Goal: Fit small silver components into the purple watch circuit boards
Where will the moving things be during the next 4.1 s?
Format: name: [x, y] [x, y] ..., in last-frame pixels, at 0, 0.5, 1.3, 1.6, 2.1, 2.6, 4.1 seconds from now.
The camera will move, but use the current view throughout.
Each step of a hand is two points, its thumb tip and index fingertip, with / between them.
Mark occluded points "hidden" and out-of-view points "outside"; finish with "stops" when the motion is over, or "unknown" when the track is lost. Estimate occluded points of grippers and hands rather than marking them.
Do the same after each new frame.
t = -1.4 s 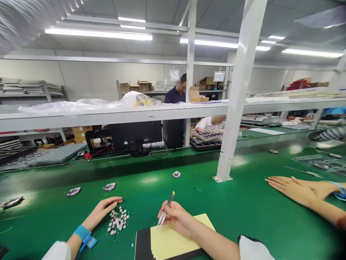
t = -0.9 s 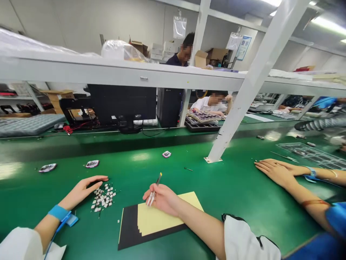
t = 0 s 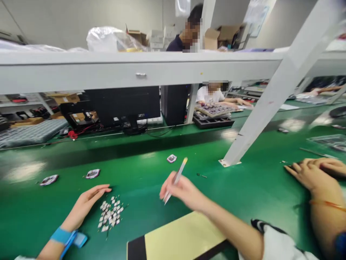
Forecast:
metal tweezers with yellow end: [176, 181] [164, 159] [155, 197] [193, 199] [182, 222] hidden [177, 221]
purple watch circuit board: [171, 158] [167, 162] [150, 200] [145, 202] [143, 216] [146, 216] [149, 224]
left hand: [107, 192]/[110, 189] [108, 187]/[110, 180] [156, 206]/[157, 191] [149, 214]/[152, 195] [150, 235]/[143, 194] [146, 226]/[147, 223] [154, 243]/[137, 243]
right hand: [167, 187]/[167, 192] [164, 163]/[165, 161] [149, 204]/[156, 202] [170, 199]/[175, 208] [161, 236]/[154, 226] unknown

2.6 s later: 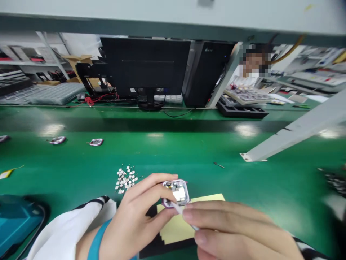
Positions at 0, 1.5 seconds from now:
purple watch circuit board: [176, 194] [187, 205]
left hand: [174, 202]/[176, 200] [191, 225]/[174, 221]

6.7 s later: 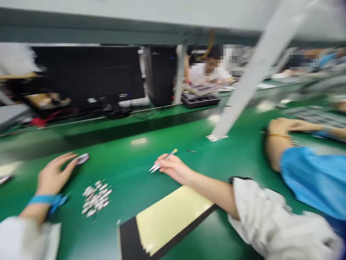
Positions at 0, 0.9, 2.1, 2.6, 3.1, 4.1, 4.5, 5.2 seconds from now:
metal tweezers with yellow end: [164, 160] [158, 202] [146, 243] [151, 211] [157, 181] [156, 182] [156, 182] [155, 179]
right hand: [160, 164]/[158, 162] [158, 215]/[155, 212] [150, 228]/[147, 230] [143, 219]/[147, 219] [141, 199]/[145, 199] [140, 197]/[144, 198] [139, 196]/[144, 198] [141, 194]/[147, 189]

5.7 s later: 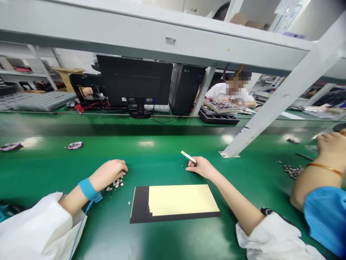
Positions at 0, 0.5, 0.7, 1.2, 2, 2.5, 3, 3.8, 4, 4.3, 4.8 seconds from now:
metal tweezers with yellow end: [191, 159] [155, 216] [154, 216] [153, 220] [146, 230] [149, 220] [164, 178] [168, 178] [165, 178] [176, 166] [163, 203]
small silver component: [173, 173] [187, 165] stops
small silver component: hidden hidden hidden [131, 170] [154, 189] [155, 187] [153, 187] [154, 188] [154, 189] [164, 180] [179, 169]
left hand: [124, 171]/[127, 174] [127, 170]/[131, 171] [129, 170]/[133, 168] [130, 172]/[135, 172] [153, 190]/[159, 189] [152, 190]/[158, 187] [152, 191]/[154, 180] [153, 192]/[154, 184] [153, 193]/[155, 186] [137, 176]/[141, 172] [145, 179]/[150, 179]
right hand: [187, 167]/[190, 167] [159, 210]/[147, 205] [158, 211]/[151, 212] [154, 222]/[148, 210] [162, 222]/[152, 215] [157, 217]/[153, 216] [153, 189]/[156, 194] [155, 188]/[160, 192] [154, 190]/[159, 191] [169, 175]/[174, 175] [168, 197]/[159, 199]

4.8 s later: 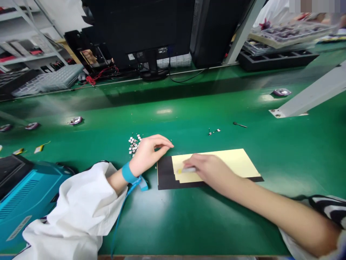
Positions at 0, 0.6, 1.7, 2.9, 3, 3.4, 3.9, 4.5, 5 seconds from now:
metal tweezers with yellow end: [190, 170] [174, 215] [196, 147] [216, 130] [217, 129] [191, 173] [173, 207] [173, 203] [199, 148]
small silver component: [172, 146] [182, 151] [180, 154] hidden hidden [211, 133] stops
small silver component: hidden hidden hidden hidden hidden [152, 141] [183, 153] [183, 153] [182, 156]
left hand: [168, 146]/[173, 147] [181, 154]/[183, 152] [179, 157]/[180, 153] [151, 137]/[152, 139] [144, 138]/[145, 138] [153, 141]/[152, 141] [181, 154]/[185, 153] [182, 156]/[184, 157] [181, 159]/[181, 155]
right hand: [195, 164]/[184, 166] [187, 201]/[174, 194] [180, 157]/[182, 159] [204, 141]/[211, 142] [208, 137]/[216, 140] [185, 169]/[194, 173] [184, 196]/[174, 191] [185, 200]/[177, 195] [184, 154]/[187, 161]

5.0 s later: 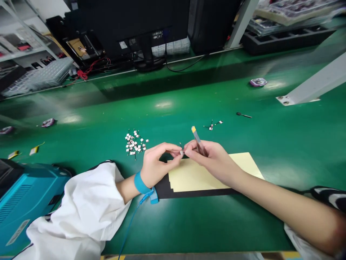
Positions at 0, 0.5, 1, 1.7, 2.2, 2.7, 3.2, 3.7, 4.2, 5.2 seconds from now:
metal tweezers with yellow end: [199, 144] [198, 145] [198, 145] [184, 184] [171, 208] [172, 202] [206, 145] [200, 146] [206, 141] [181, 198]
small silver component: [182, 152] [181, 153] [181, 154] [212, 126] [212, 126] [212, 126] [212, 126] [212, 126] [212, 126] hidden
small silver component: hidden hidden hidden hidden [187, 147] [188, 146] [187, 151] [187, 154] [189, 156] [210, 132]
left hand: [180, 156]/[181, 151] [180, 159]/[182, 153] [181, 160]/[181, 148] [155, 140]/[155, 142] [179, 154]/[186, 148] [185, 149]/[187, 147] [185, 155]/[188, 151] [184, 157]/[189, 148] [189, 161]/[185, 154] [168, 143]/[171, 140]
right hand: [183, 151]/[187, 157] [182, 153]/[184, 159] [181, 158]/[185, 155] [190, 176]/[182, 177] [181, 196]/[178, 194] [179, 201]/[176, 193] [189, 158]/[190, 159] [187, 157]/[187, 161] [189, 158]/[193, 159] [183, 192]/[181, 186]

